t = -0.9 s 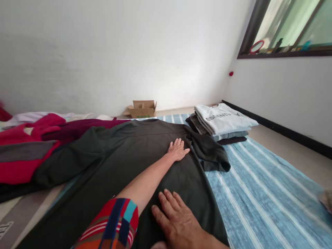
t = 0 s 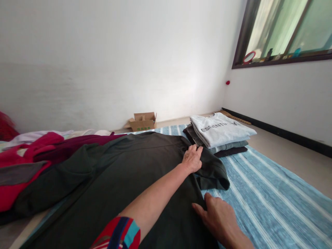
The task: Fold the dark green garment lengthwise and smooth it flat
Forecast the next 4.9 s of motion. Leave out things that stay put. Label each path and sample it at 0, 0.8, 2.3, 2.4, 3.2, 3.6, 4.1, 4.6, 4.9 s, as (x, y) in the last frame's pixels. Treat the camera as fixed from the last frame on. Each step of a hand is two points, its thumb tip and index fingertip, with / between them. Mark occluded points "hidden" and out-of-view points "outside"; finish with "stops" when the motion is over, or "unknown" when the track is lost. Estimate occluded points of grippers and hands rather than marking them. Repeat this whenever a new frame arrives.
dark green garment: (148, 178) (141, 179) (128, 194) (128, 194) (118, 191) (113, 200) (108, 212) (106, 220) (107, 218)
left hand: (199, 161)/(203, 149) (192, 151)/(195, 149) (137, 147)/(132, 151) (137, 145)/(133, 150) (112, 138)/(109, 140) (116, 147)/(116, 145) (150, 212)/(150, 210) outside/(147, 219) outside/(148, 223)
right hand: (198, 203)/(206, 206) (204, 222)/(207, 221) (188, 233)/(182, 229) (189, 234)/(182, 230) outside/(148, 247) outside (158, 235)/(156, 238) (163, 235)/(160, 223) (158, 243)/(161, 215)

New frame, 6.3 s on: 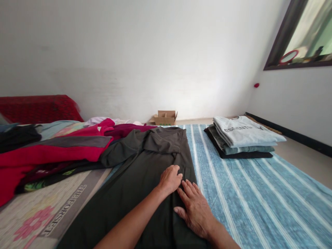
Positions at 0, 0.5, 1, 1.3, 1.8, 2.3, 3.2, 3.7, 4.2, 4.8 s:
dark green garment: (151, 173) (152, 170) (153, 167) (152, 164) (154, 165) (155, 163) (158, 162) stops
left hand: (180, 175)/(181, 171) (174, 155)/(174, 156) (172, 147)/(173, 150) (171, 150)/(171, 151) (154, 138)/(146, 140) (147, 134)/(146, 133) (178, 138)/(181, 137) (183, 136)/(185, 133) (186, 138)/(186, 135) (184, 137)/(185, 137)
right hand: (174, 209)/(177, 189) (174, 208)/(176, 189) (173, 209)/(175, 190) (172, 209)/(175, 190) (180, 150)/(179, 147) (174, 145)/(176, 142) (173, 145)/(175, 140) (173, 145)/(176, 140) (172, 148)/(176, 143) (172, 158)/(176, 151)

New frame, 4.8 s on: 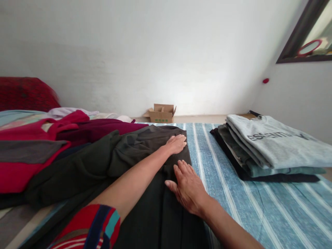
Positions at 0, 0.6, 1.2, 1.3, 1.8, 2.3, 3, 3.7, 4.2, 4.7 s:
dark green garment: (148, 183) (141, 191) (123, 222) (121, 228) (117, 241) (118, 242) (117, 246) (120, 237) (118, 234) (106, 244)
left hand: (185, 143)/(186, 141) (190, 165)/(185, 154) (189, 199)/(184, 182) (186, 209)/(182, 190) outside/(191, 216) outside unknown
right hand: (167, 182)/(174, 166) (155, 245)/(167, 202) outside outside (213, 243)/(202, 230) outside/(192, 229) outside/(193, 230) outside/(194, 230) outside/(190, 229) outside

